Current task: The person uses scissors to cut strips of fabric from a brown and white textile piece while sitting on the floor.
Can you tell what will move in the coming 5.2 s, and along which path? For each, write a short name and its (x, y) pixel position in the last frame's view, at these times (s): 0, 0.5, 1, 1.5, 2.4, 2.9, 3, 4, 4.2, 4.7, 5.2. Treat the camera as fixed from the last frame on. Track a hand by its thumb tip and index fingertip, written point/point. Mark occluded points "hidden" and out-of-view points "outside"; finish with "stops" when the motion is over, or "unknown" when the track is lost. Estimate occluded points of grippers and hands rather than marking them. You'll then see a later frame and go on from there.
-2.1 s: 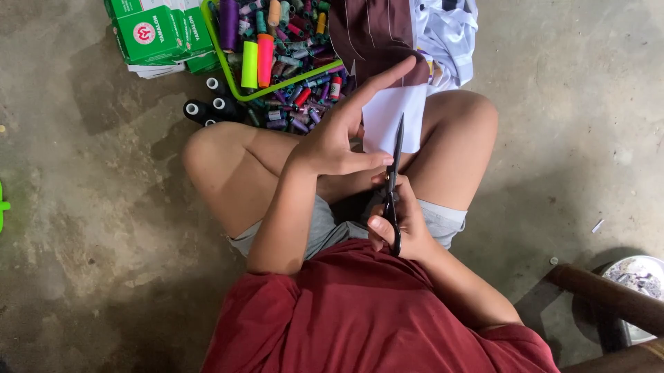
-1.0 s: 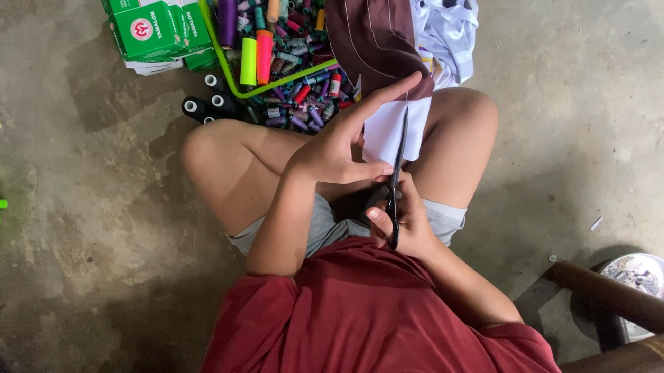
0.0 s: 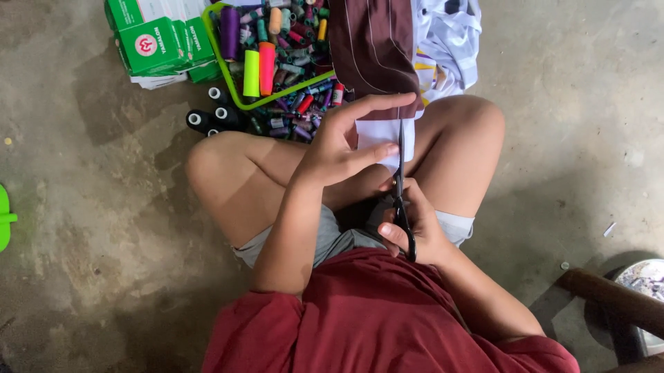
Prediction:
black scissors: (400, 191) (403, 192) (401, 192) (402, 194) (400, 188) (437, 179) (437, 174) (395, 177) stops
brown and white fabric piece: (382, 70) (386, 79) (382, 81) (383, 76) (380, 59) (367, 28) (370, 22) (355, 25) (358, 31) (367, 37) (371, 48)
left hand: (397, 151)/(409, 102) (403, 163)/(416, 98) (396, 166)/(410, 89) (400, 162)/(408, 85) (397, 158)/(407, 83) (376, 111)/(369, 30) (379, 104)/(379, 33) (368, 80)/(366, 7) (378, 88)/(374, 7) (384, 113)/(394, 38) (387, 127)/(388, 34)
right hand: (381, 227)/(383, 190) (381, 235)/(383, 189) (384, 233)/(380, 196) (384, 231)/(382, 199) (381, 225)/(382, 196) (412, 209)/(417, 213) (406, 192)/(425, 138) (388, 214)/(374, 168) (393, 216)/(377, 169) (388, 213)/(375, 168) (383, 217)/(374, 171)

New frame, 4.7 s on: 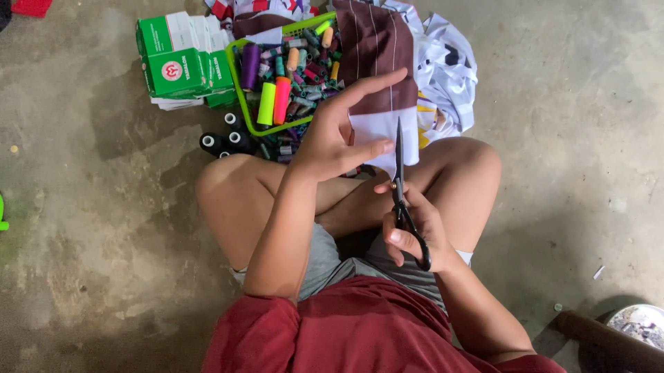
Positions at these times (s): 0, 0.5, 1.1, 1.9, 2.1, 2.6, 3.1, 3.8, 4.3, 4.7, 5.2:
black scissors: (399, 195) (400, 198) (403, 200) (402, 199) (400, 201) (398, 203) (397, 202) (392, 204) (372, 214) (386, 214) (417, 208)
brown and white fabric piece: (380, 77) (383, 86) (389, 105) (390, 83) (387, 82) (386, 85) (381, 87) (379, 82) (376, 83) (380, 80) (384, 83)
left hand: (390, 141)/(402, 79) (393, 153)/(399, 76) (403, 163)/(409, 84) (404, 172)/(412, 90) (404, 172)/(412, 94) (401, 176)/(410, 96) (400, 149)/(413, 107) (391, 162)/(402, 119) (364, 156)/(377, 142) (368, 138)/(385, 124) (378, 146)/(392, 89)
right hand: (390, 233)/(378, 191) (386, 236)/(378, 194) (385, 233)/(382, 196) (379, 228)/(381, 198) (377, 229)/(381, 199) (374, 228)/(379, 201) (377, 237)/(379, 204) (377, 242)/(375, 212) (366, 246)/(356, 226) (380, 247)/(370, 221) (409, 248)/(401, 212)

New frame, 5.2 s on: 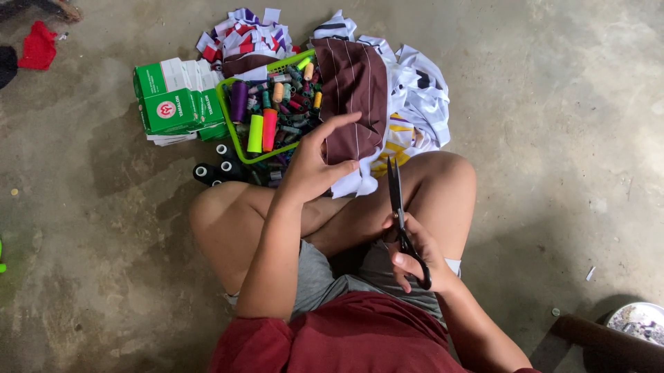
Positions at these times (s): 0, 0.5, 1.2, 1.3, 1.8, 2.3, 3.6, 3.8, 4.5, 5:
black scissors: (398, 220) (383, 224) (383, 228) (383, 227) (384, 229) (385, 229) (386, 231) (387, 228) (384, 230) (375, 246)
brown and white fabric piece: (355, 108) (353, 108) (358, 109) (357, 107) (366, 141) (365, 152) (364, 151) (364, 147) (356, 126) (353, 136)
left hand: (355, 164)/(362, 113) (366, 165)/(356, 117) (367, 172)/(354, 115) (370, 175)/(358, 117) (379, 187)/(368, 128) (380, 193)/(369, 135) (379, 193)/(368, 134) (380, 192)/(369, 132) (381, 199)/(371, 134) (368, 189)/(354, 126)
right hand: (394, 257)/(385, 224) (380, 261)/(370, 231) (403, 267)/(370, 239) (395, 269)/(369, 236) (375, 270)/(368, 235) (373, 268)/(370, 237) (370, 264)/(369, 239) (369, 261)/(369, 238) (364, 262)/(366, 238) (360, 281)/(362, 250)

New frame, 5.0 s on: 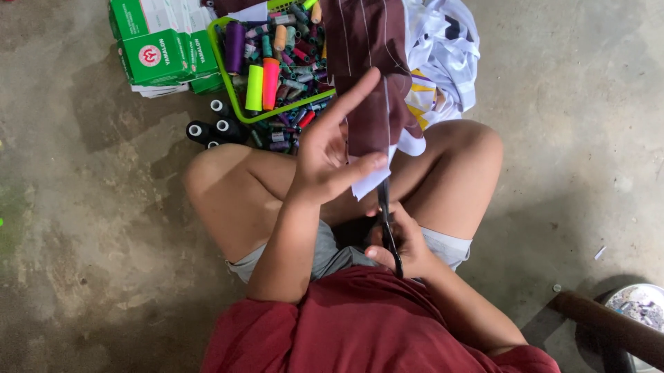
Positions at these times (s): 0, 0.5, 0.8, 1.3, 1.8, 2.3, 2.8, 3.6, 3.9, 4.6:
black scissors: (385, 216) (432, 154) (414, 172) (440, 108) (562, 87) (470, 163) (436, 171) (411, 190) (403, 173) (418, 184)
brown and white fabric piece: (373, 91) (368, 104) (367, 102) (370, 48) (404, 48) (369, 88) (367, 70) (362, 76) (365, 71) (386, 72)
left hand: (387, 158)/(375, 78) (365, 195)/(369, 156) (359, 199)/(358, 190) (380, 72)/(376, 62) (379, 96)/(383, 69) (370, 148)/(379, 128) (375, 148)/(389, 121) (374, 146)/(387, 118) (365, 146)/(380, 115) (407, 116)/(417, 44)
right hand: (366, 251)/(370, 219) (396, 171)/(409, 155) (397, 195)/(407, 166) (435, 104)/(443, 79) (502, 135)/(540, 82) (444, 187)/(454, 153) (421, 194)/(426, 160) (383, 211)/(399, 171) (382, 196)/(393, 154) (404, 222)/(397, 166)

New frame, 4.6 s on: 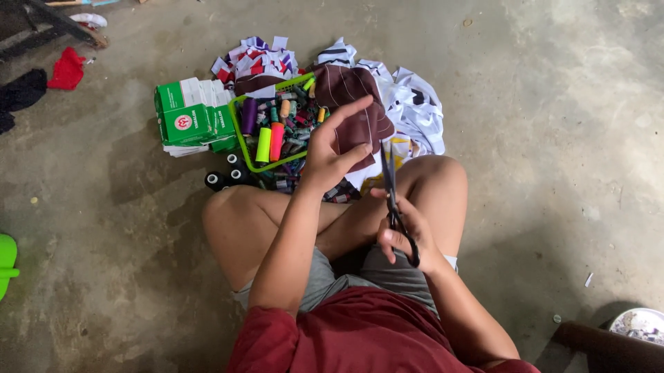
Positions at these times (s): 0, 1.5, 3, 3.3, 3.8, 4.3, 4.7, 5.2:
black scissors: (392, 203) (380, 210) (384, 221) (384, 221) (384, 225) (390, 234) (387, 212) (504, 105)
brown and white fabric piece: (355, 116) (350, 133) (349, 142) (349, 142) (351, 142) (341, 139) (351, 164) (384, 112)
left hand: (374, 146)/(372, 97) (376, 187)/(368, 121) (378, 205)/(372, 140) (376, 205)/(373, 141) (378, 205)/(372, 141) (342, 174)/(325, 110) (361, 237)/(368, 206) (362, 110)/(368, 96)
right hand: (384, 235)/(375, 191) (367, 252)/(361, 210) (369, 255)/(367, 222) (369, 256)/(368, 224) (368, 256)/(368, 224) (369, 257)/(380, 228) (371, 238)/(375, 208) (452, 114)/(501, 95)

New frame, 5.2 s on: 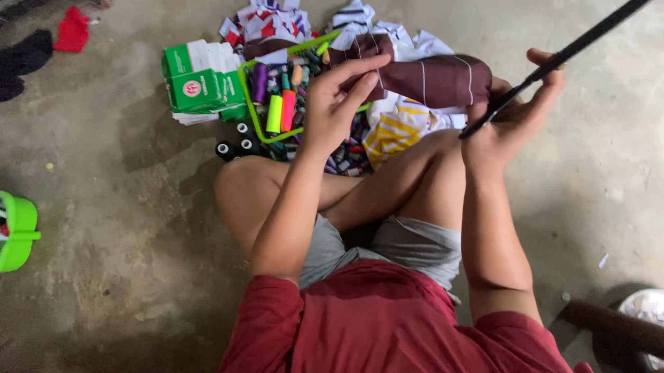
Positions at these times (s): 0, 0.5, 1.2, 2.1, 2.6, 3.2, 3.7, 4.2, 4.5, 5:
black scissors: (544, 70) (436, 171) (464, 156) (395, 203) (395, 196) (394, 196) (393, 197) stops
brown and white fabric piece: (405, 77) (377, 120) (371, 96) (367, 95) (374, 107) (371, 108) (371, 109) (374, 110) (374, 112) (369, 114)
left hand: (381, 74)/(389, 57) (374, 190)/(381, 171) (380, 137)/(386, 111) (383, 142)/(391, 95) (394, 164)/(404, 109) (394, 170)/(401, 113) (393, 169)/(401, 111) (395, 175)/(405, 118) (397, 180)/(405, 117) (392, 177)/(389, 96)
right hand: (480, 81)/(542, 59) (421, 200)/(431, 167) (432, 177)/(461, 145) (405, 246)/(383, 198) (389, 242)/(379, 186) (385, 241)/(379, 188) (383, 239)/(381, 188) (384, 242)/(383, 193) stops

